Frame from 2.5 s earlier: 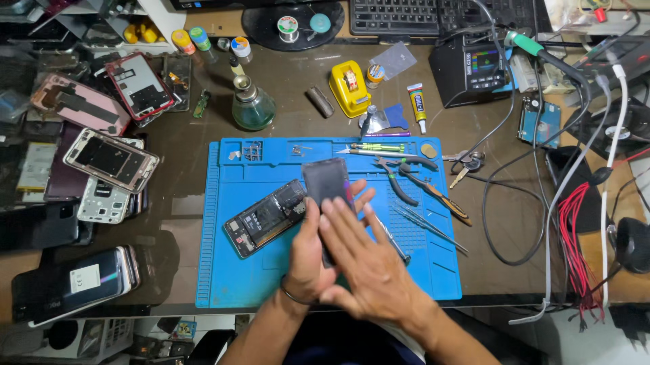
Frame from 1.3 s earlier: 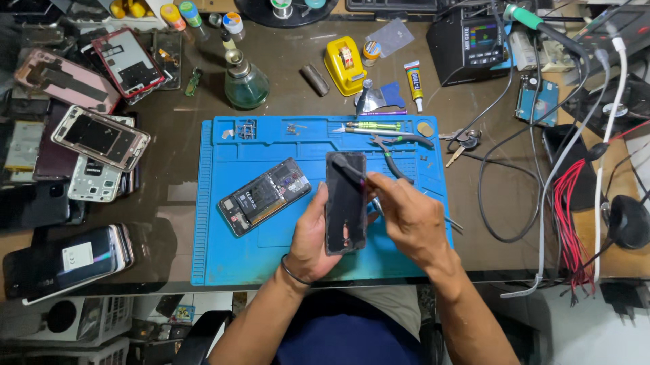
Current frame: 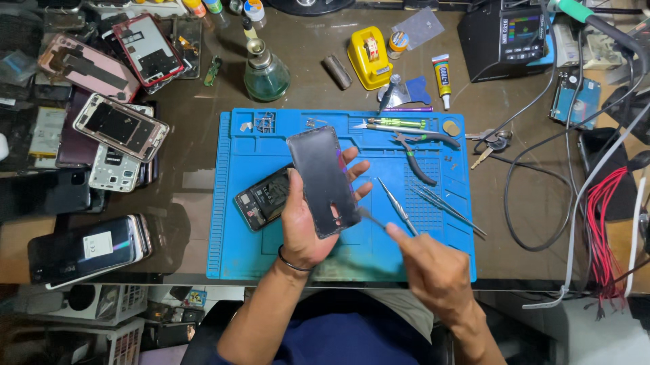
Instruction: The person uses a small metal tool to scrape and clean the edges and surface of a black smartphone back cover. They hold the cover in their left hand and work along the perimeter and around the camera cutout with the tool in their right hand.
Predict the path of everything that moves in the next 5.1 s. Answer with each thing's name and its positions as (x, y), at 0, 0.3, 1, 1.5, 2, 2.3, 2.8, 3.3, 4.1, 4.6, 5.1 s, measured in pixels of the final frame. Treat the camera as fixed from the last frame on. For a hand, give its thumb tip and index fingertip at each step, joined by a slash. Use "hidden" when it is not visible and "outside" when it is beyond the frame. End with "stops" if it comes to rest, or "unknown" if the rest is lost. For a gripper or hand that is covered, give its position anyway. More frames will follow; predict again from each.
black smartphone back cover: (324, 181) (347, 198) (363, 215) (354, 209) (369, 209) (353, 211) (334, 197) (318, 188) (328, 190) (335, 223) (339, 225)
small cleaning brush with brown handle: (394, 231) (384, 214) (392, 200) (434, 199) (447, 200) (375, 245) (375, 260) (361, 246) (438, 161) stops
metal tweezers: (449, 210) (449, 210) (449, 210) (449, 210) (449, 210) (449, 210) (449, 210) (449, 210) (434, 193) (396, 206) (384, 198)
left hand: (292, 172)/(340, 146) (315, 181)/(361, 162) (340, 194)/(379, 185) (341, 200)/(366, 174) (384, 231)/(382, 192) (332, 191)/(378, 183) (306, 182)/(352, 163) (278, 183)/(337, 157) (338, 188)/(347, 177) (335, 212)/(355, 218) (341, 213)/(360, 227)
right hand: (401, 249)/(383, 231) (404, 225)/(380, 210) (408, 213)/(386, 196) (436, 221)/(431, 195) (451, 217)/(456, 192) (396, 250)/(380, 234) (399, 265)/(375, 249) (383, 258)/(363, 241) (431, 199)/(440, 196) (400, 211)/(393, 204) (390, 207)/(382, 200)

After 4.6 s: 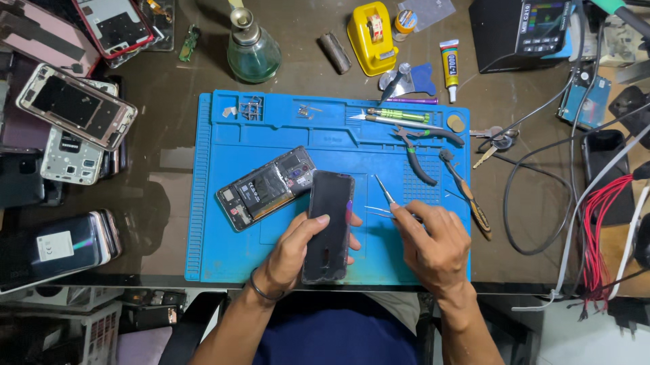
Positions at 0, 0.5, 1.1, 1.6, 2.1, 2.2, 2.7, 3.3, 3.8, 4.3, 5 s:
black smartphone back cover: (328, 226) (333, 230) (335, 233) (346, 201) (341, 197) (341, 197) (346, 203) (344, 207) (345, 208) (345, 208) (342, 214)
metal tweezers: (398, 216) (387, 203) (387, 209) (401, 185) (384, 181) (382, 183) (393, 188) (386, 185) (381, 187) (383, 188) (377, 194)
left hand: (329, 215)/(349, 220) (336, 217)/(356, 231) (338, 218)/(359, 238) (353, 187)/(370, 188) (347, 171)/(370, 183) (347, 173)/(371, 185) (354, 179)/(373, 163) (347, 180)/(365, 148) (348, 177)/(368, 146) (349, 178)/(368, 151) (355, 188)/(377, 162)
right hand: (399, 215)/(392, 207) (389, 210)/(380, 202) (394, 215)/(384, 214) (417, 177)/(397, 174) (406, 179)/(388, 170) (407, 181)/(388, 172) (405, 180)/(390, 171) (404, 180)/(391, 170) (399, 181)/(386, 172) (400, 178)/(386, 166) (396, 185)/(386, 175)

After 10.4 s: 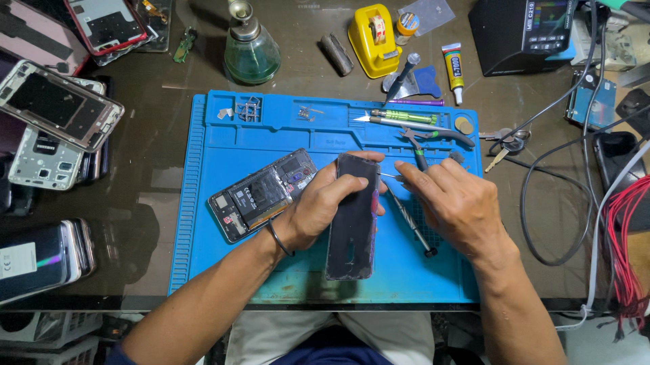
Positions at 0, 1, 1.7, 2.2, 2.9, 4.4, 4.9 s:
black smartphone back cover: (352, 217) (351, 219) (352, 220) (350, 220) (349, 224) (325, 207) (324, 210)
metal tweezers: (400, 177) (399, 177) (401, 178) (400, 179) (401, 181) (408, 189) (406, 192)
left hand: (365, 181)/(388, 157) (365, 184)/(387, 160) (367, 182)/(388, 160) (366, 183)/(387, 162) (365, 185)/(389, 167) (348, 136)/(384, 199) (352, 136)/(384, 198)
right hand: (415, 177)/(399, 168) (415, 177)/(401, 171) (412, 177)/(400, 170) (413, 181)/(401, 173) (413, 181)/(402, 175) (410, 193)/(398, 183) (408, 197)/(396, 185)

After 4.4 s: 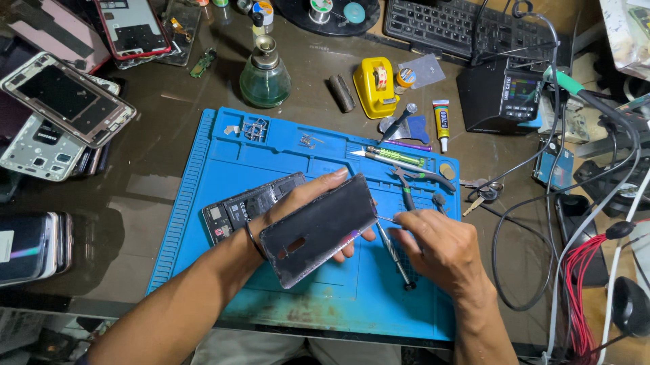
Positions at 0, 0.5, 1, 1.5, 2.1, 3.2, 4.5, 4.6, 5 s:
black smartphone back cover: (320, 229) (319, 232) (319, 231) (317, 230) (319, 231) (329, 205) (332, 179) stops
metal tweezers: (397, 222) (396, 224) (396, 225) (395, 225) (393, 223) (407, 212) (396, 209) (394, 209) (399, 218)
left hand: (351, 166)/(375, 228) (354, 167)/(376, 227) (354, 167)/(377, 231) (353, 167)/(376, 227) (354, 171)/(375, 227) (349, 203)/(363, 204) (366, 207)/(369, 196) stops
right hand: (399, 226)/(389, 215) (396, 229)/(387, 217) (395, 229)/(387, 218) (402, 226)/(388, 216) (401, 223)/(388, 214) (407, 216)/(396, 206) (407, 215)/(392, 208) (405, 214)/(392, 209) (404, 219)/(390, 208)

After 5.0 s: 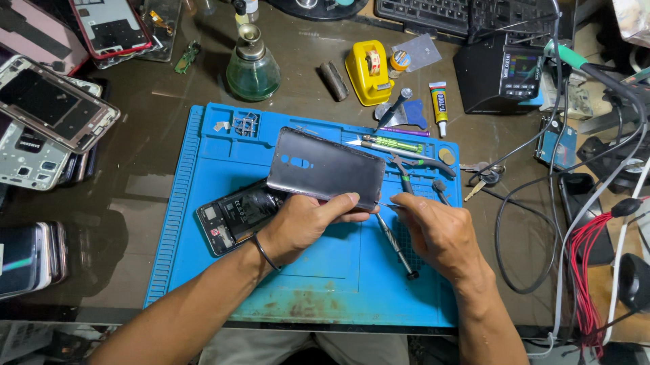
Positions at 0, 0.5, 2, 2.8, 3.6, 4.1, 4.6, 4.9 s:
left hand: (361, 198)/(365, 184) (358, 195)/(361, 182) (363, 203)/(368, 194) (367, 206)/(369, 199) (358, 204)/(364, 198) (361, 202)/(366, 197) (371, 202)/(370, 190) (371, 203)/(370, 193)

